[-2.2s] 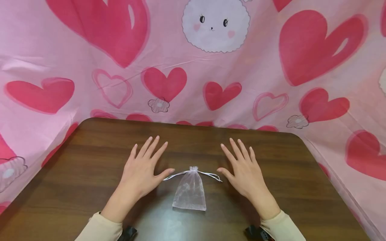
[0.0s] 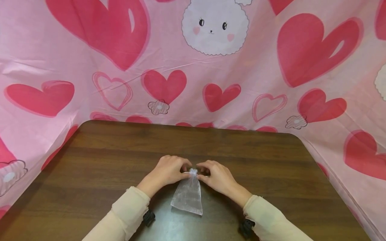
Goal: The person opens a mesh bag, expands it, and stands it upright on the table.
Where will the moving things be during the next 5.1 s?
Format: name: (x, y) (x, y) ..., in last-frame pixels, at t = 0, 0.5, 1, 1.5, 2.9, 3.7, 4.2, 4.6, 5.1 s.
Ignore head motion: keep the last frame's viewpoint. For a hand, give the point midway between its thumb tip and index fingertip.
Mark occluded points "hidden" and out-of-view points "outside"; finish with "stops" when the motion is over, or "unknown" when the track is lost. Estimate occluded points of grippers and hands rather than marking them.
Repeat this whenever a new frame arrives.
sheer pale pink mesh drawstring bag: (189, 193) (189, 197) (198, 198) (195, 198) (192, 189) (193, 184) (194, 184) (194, 184) (199, 184)
right hand: (196, 174) (195, 179) (197, 177) (200, 174) (201, 173) (206, 170) (207, 171) (207, 171) (210, 169)

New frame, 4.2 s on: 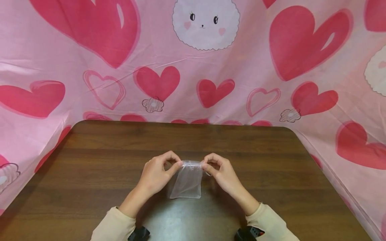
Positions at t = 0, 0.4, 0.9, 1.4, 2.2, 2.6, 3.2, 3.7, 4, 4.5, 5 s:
sheer pale pink mesh drawstring bag: (189, 180) (189, 180) (194, 180) (194, 180) (190, 173) (188, 173) (188, 174) (188, 172) (187, 171) (186, 170) (187, 166)
left hand: (181, 166) (181, 166) (182, 167) (183, 167) (183, 162) (181, 161) (180, 161) (179, 159) stops
right hand: (202, 167) (203, 167) (205, 165) (206, 165) (204, 161) (202, 161) (201, 160) (206, 157) (206, 156) (203, 154) (200, 163)

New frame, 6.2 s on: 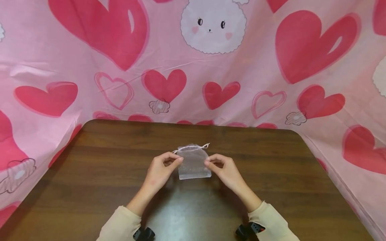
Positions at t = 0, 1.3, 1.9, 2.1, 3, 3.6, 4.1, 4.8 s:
sheer pale pink mesh drawstring bag: (194, 163) (196, 163) (197, 165) (197, 167) (194, 166) (194, 173) (197, 176) (195, 170)
left hand: (182, 161) (182, 160) (187, 161) (188, 161) (191, 159) (194, 160) (196, 168) (191, 164)
right hand: (205, 165) (209, 158) (212, 151) (206, 154) (201, 159) (199, 162) (200, 162) (206, 155)

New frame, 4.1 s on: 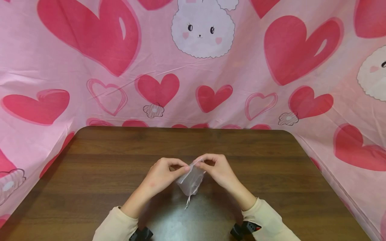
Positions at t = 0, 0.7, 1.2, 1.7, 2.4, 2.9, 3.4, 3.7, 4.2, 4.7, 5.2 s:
sheer pale pink mesh drawstring bag: (191, 179) (190, 173) (185, 163) (189, 165) (188, 167) (191, 170) (186, 171) (188, 171) (190, 170) (185, 169) (187, 172)
left hand: (190, 171) (185, 167) (189, 166) (185, 164) (186, 169) (187, 167) (185, 166) (185, 166) (186, 165) (184, 165) (182, 162)
right hand: (194, 165) (200, 157) (191, 165) (194, 164) (192, 165) stops

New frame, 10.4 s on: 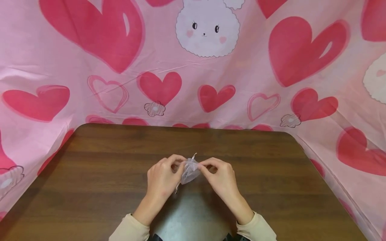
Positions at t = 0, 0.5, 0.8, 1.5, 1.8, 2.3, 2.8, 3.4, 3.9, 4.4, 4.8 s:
left hand: (184, 164) (193, 165) (189, 164) (186, 164) (194, 167) (185, 162) (185, 164) (192, 166) (185, 166) (186, 165) (189, 165)

